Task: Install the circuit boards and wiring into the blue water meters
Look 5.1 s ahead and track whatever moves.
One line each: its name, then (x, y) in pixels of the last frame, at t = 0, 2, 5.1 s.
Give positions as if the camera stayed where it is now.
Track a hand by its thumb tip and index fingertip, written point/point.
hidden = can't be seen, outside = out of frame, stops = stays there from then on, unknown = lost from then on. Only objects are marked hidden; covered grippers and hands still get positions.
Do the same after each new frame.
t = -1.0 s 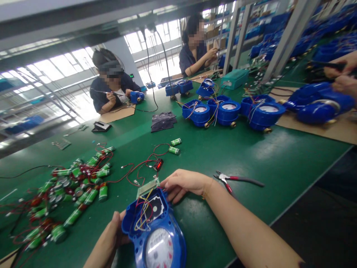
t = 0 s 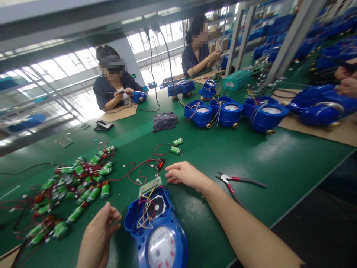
right hand: (170, 173)/(164, 171) (172, 160)/(167, 157) (269, 130)/(256, 128)

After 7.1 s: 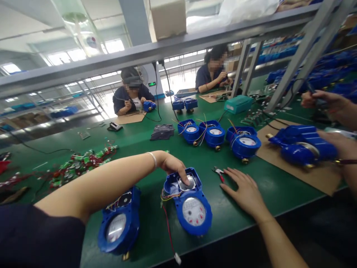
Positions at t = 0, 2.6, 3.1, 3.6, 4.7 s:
blue water meter with wired circuit board: (189, 203) (176, 192) stops
right hand: (222, 182)/(224, 170) (180, 170)/(188, 164) (183, 172)/(189, 166) (184, 173)/(194, 163) (146, 203)/(141, 194)

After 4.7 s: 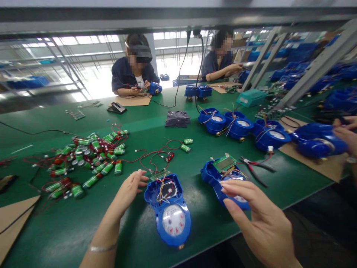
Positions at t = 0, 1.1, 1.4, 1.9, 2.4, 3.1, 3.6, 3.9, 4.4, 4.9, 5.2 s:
blue water meter with wired circuit board: (170, 209) (170, 209) (170, 209) (170, 209) (170, 209) (170, 209) (170, 213) (172, 211) (164, 221) (145, 267) (135, 266)
left hand: (143, 168)/(147, 173) (156, 167)/(154, 168) (154, 169)/(152, 169) (160, 221)/(163, 194) (159, 150)/(164, 156) (149, 162)/(147, 153) (162, 186)/(162, 182) (158, 189)/(153, 180) (156, 249)/(146, 195) outside outside/(99, 249)
right hand: (226, 199)/(223, 190) (168, 178)/(164, 172) (175, 169)/(170, 167) (159, 157)/(162, 151) (152, 165)/(159, 169) (166, 160)/(167, 166) (165, 183)/(169, 177) (168, 183)/(174, 171) (168, 235)/(168, 181) outside outside/(136, 234)

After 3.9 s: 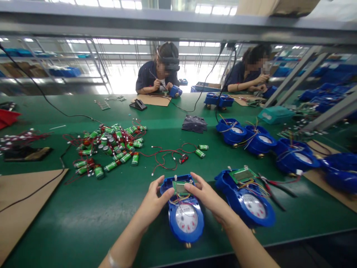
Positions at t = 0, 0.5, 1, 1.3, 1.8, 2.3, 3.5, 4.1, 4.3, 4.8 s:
blue water meter with wired circuit board: (184, 209) (181, 215) (167, 249) (156, 247) (153, 214) (139, 214) (143, 219) (142, 212) (141, 213) (138, 213)
red and black wire cutters: (272, 186) (272, 186) (272, 186) (272, 186) (272, 186) (272, 186) hidden (227, 256) (212, 254) (188, 222)
left hand: (174, 185)/(167, 177) (174, 238)/(165, 188) outside/(143, 245) outside/(132, 222) (150, 182)/(155, 182) (149, 177)/(151, 182) (132, 245)/(124, 188) (142, 236)/(125, 195) (141, 232)/(124, 196) (127, 230)/(114, 197)
right hand: (184, 182)/(188, 173) (186, 228)/(188, 179) outside/(187, 248) outside/(166, 216) (159, 197)/(166, 184) (161, 223)/(162, 199) unknown

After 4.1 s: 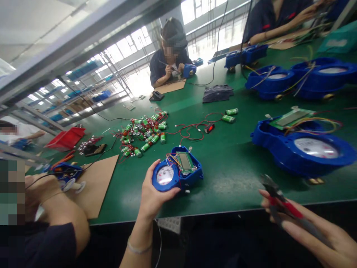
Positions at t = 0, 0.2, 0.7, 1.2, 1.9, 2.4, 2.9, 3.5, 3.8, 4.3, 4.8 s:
red and black wire cutters: (284, 208) (258, 202) (220, 175) (204, 167) (201, 163) (201, 166) (196, 179) (193, 181) (205, 183) (227, 169) (234, 166)
left hand: (180, 188)/(160, 161) (179, 186)/(159, 162) (166, 181)/(151, 161) (150, 172)/(154, 162) (153, 170)/(153, 161) (154, 171)/(152, 161) (153, 175)/(153, 164) unknown
right hand: (283, 217)/(267, 199) (255, 212)/(242, 187) (221, 183)/(216, 168) (213, 177)/(203, 161) (208, 165)/(198, 158) (207, 174)/(199, 162) (202, 185)/(202, 173) (199, 190)/(201, 173) (209, 190)/(213, 168) (227, 175)/(232, 161) (218, 179)/(214, 163)

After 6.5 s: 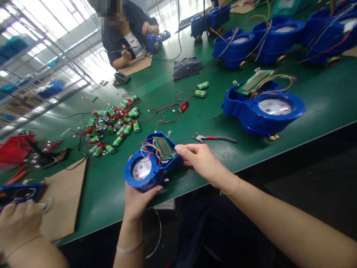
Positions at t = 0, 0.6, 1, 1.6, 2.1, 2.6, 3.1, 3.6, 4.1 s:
blue water meter with wired circuit board: (152, 162) (152, 165) (154, 170) (156, 172) (157, 171) (158, 170) (141, 174) (130, 189) (127, 192)
left hand: (162, 182)/(139, 161) (159, 186)/(143, 169) (137, 190)/(143, 172) (136, 149)/(151, 151) (135, 154)/(151, 155) (138, 153)/(152, 155) (121, 208)/(119, 162) (120, 235)/(97, 197) (83, 192)/(91, 168)
right hand: (174, 147)/(171, 155) (173, 152)/(172, 146) (167, 136)/(165, 141) (159, 139)/(160, 147) (159, 139)/(160, 145) (159, 137)/(163, 153) (159, 190)/(149, 151) (162, 216)/(133, 183) (168, 212)/(134, 189)

